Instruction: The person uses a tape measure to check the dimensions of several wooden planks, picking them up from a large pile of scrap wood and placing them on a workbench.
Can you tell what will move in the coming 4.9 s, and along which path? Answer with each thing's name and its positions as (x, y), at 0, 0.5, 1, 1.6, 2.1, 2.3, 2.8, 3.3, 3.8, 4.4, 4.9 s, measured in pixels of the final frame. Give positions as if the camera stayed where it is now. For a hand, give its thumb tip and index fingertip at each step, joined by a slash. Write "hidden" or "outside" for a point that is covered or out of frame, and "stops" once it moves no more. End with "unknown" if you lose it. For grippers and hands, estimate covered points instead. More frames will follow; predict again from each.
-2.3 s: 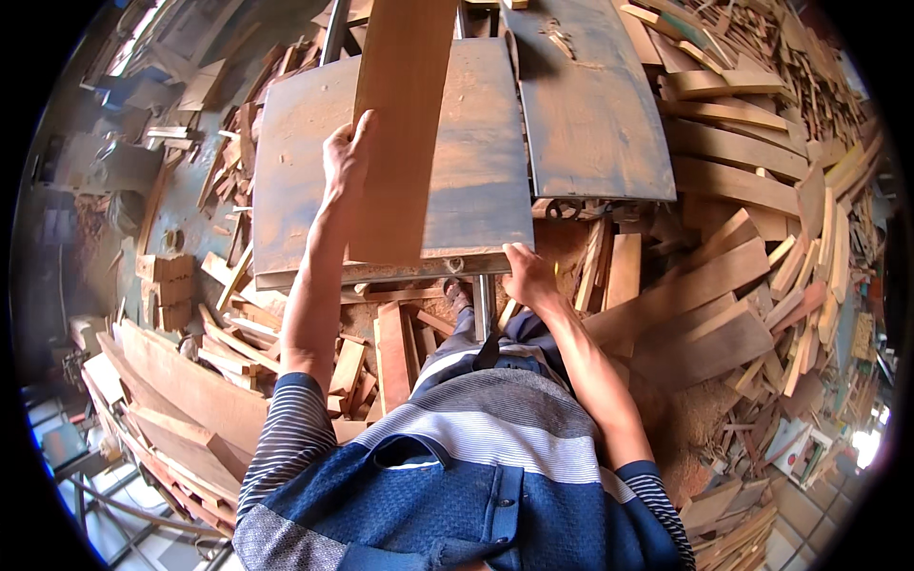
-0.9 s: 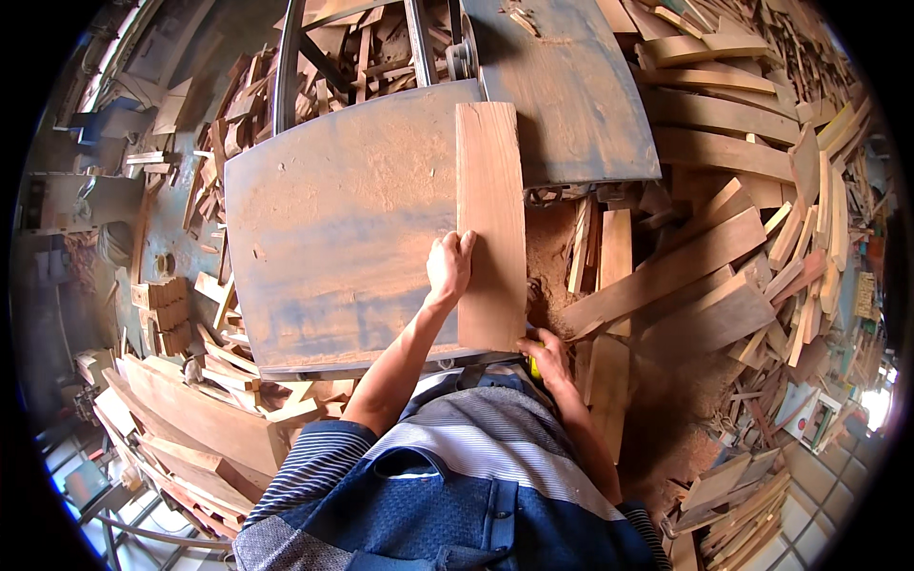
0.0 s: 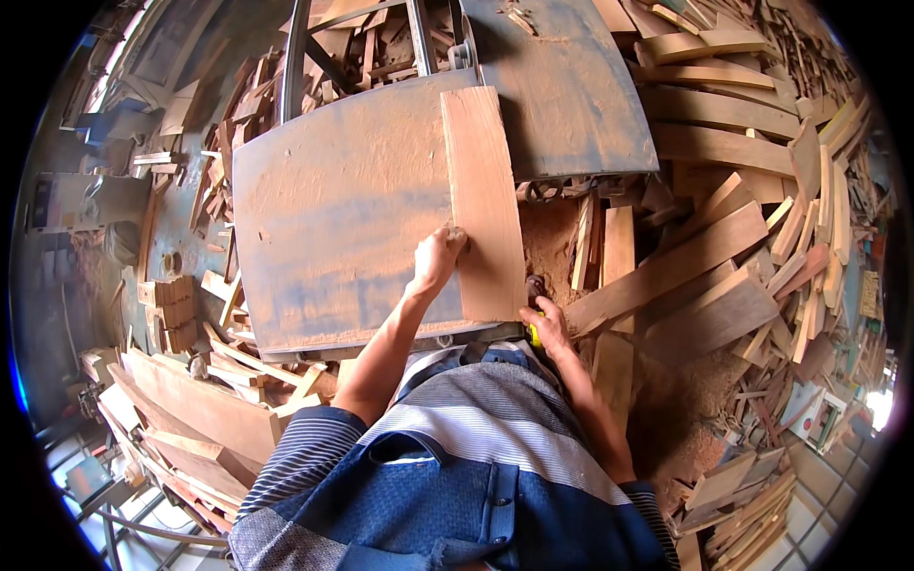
yellow tape measure: (536, 335) (538, 316) (537, 316) (540, 324) (535, 315) (535, 315) (535, 317) (533, 332) (531, 347) (540, 337) (520, 328)
left hand: (463, 233)/(450, 245) (470, 253)/(455, 256) (466, 259)/(452, 258) (477, 328)/(471, 279) (481, 298)/(472, 265) (459, 234)/(449, 228) stops
right hand: (521, 310)/(528, 302) (518, 297)/(527, 285) (518, 291)/(527, 281) (527, 293)/(528, 288) (516, 292)/(530, 276) (516, 292)/(530, 277) (517, 292)/(532, 276) (497, 326)/(501, 311) (522, 320)/(523, 313) (526, 312)/(531, 303) (502, 322)/(508, 302)

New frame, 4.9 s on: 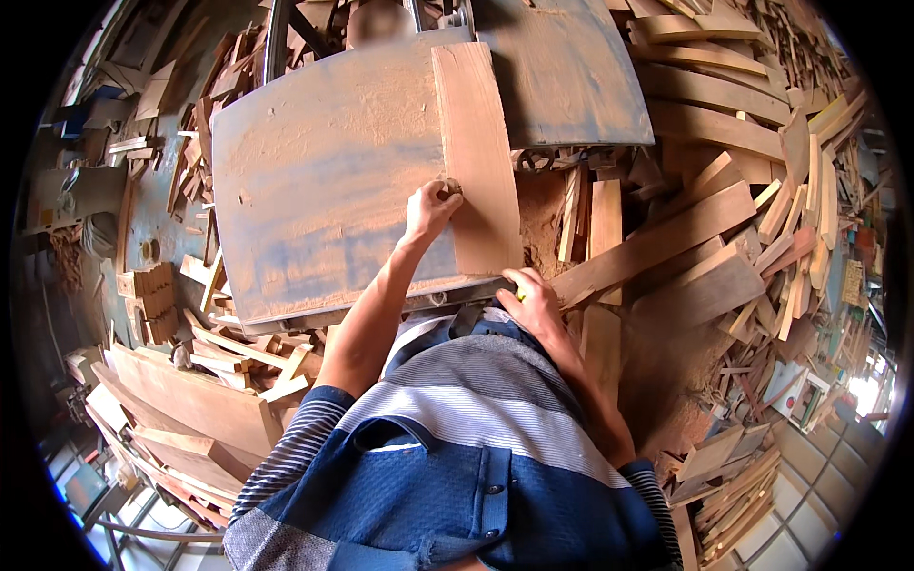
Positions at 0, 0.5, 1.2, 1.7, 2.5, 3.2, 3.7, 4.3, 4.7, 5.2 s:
yellow tape measure: (520, 298) (530, 308) (539, 302) (540, 290) (524, 148) (521, 148) (521, 170) (529, 274) stops
left hand: (459, 197)/(446, 200) (480, 290)/(485, 234) (485, 277)/(481, 228) (486, 270)/(478, 223) (497, 271)/(480, 227) (500, 270)/(480, 227) (501, 270)/(482, 226) (454, 166)/(441, 157) (452, 175)/(446, 161) (452, 178)/(445, 165)
right hand: (502, 293)/(507, 271) (512, 303)/(518, 289) (523, 297)/(530, 287) (526, 284)/(531, 276) (510, 107)/(508, 108) (508, 114)/(506, 110) (511, 132)/(515, 125) (505, 238)/(515, 242) (508, 239)/(522, 247) (509, 242)/(526, 251)

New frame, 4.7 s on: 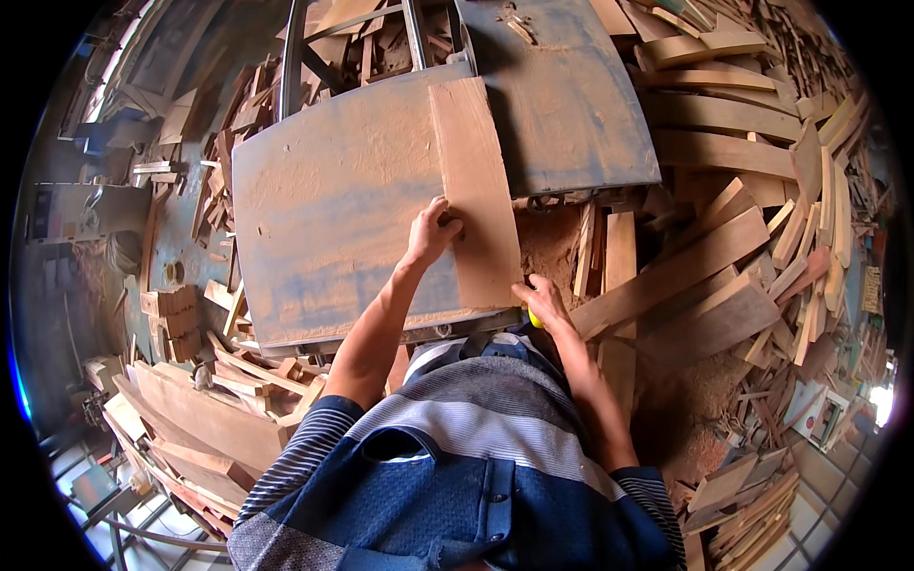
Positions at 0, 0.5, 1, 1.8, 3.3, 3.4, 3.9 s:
left hand: (459, 223)/(453, 209) (458, 226)/(452, 213) (462, 235)/(452, 211) (489, 322)/(484, 273) (479, 307)/(480, 260) (478, 302)/(479, 255) (475, 294)/(478, 251)
right hand: (514, 284)/(528, 291) (515, 287)/(532, 294) (536, 282)/(534, 281) (565, 344)/(568, 344) (544, 324)/(551, 322) (549, 325)/(555, 323) (555, 327)/(562, 326)

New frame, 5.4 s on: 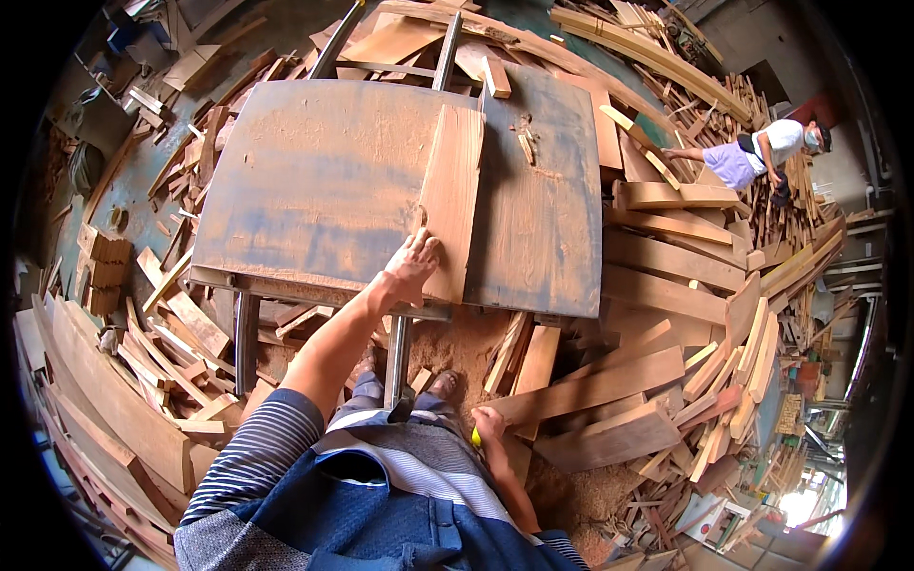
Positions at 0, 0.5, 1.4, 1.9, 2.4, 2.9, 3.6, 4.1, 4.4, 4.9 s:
wide wooden plank with a knot: (451, 200) (450, 173) (456, 136) (457, 122) (462, 108) (461, 102) (449, 179) (430, 260) (420, 286) (431, 304)
yellow tape measure: (476, 435) (485, 445) (483, 445) (482, 451) (475, 458) (471, 463) (472, 398) (451, 394) (445, 420) (448, 433)
dusty metal sliding saw table: (336, 186) (347, 158) (369, 118) (372, 107) (380, 93) (372, 91) (348, 161) (335, 246) (327, 272) (331, 288)
left hand: (416, 299)/(432, 258) (414, 263)/(431, 221) (423, 214)/(441, 179) (425, 193)/(442, 162) (428, 173)/(447, 145) (403, 175)/(395, 160) (384, 282)/(377, 263) (370, 380)/(363, 363) (372, 407)/(366, 382) (416, 299)/(408, 277)
right hand: (473, 408)/(477, 409) (482, 418)/(485, 419) (486, 416)/(488, 417) (487, 422)/(490, 424) (481, 430)/(485, 430) (478, 439)/(480, 440) (469, 367)/(473, 362) (434, 364)/(451, 372) (427, 393)/(446, 402) (436, 408)/(444, 419)

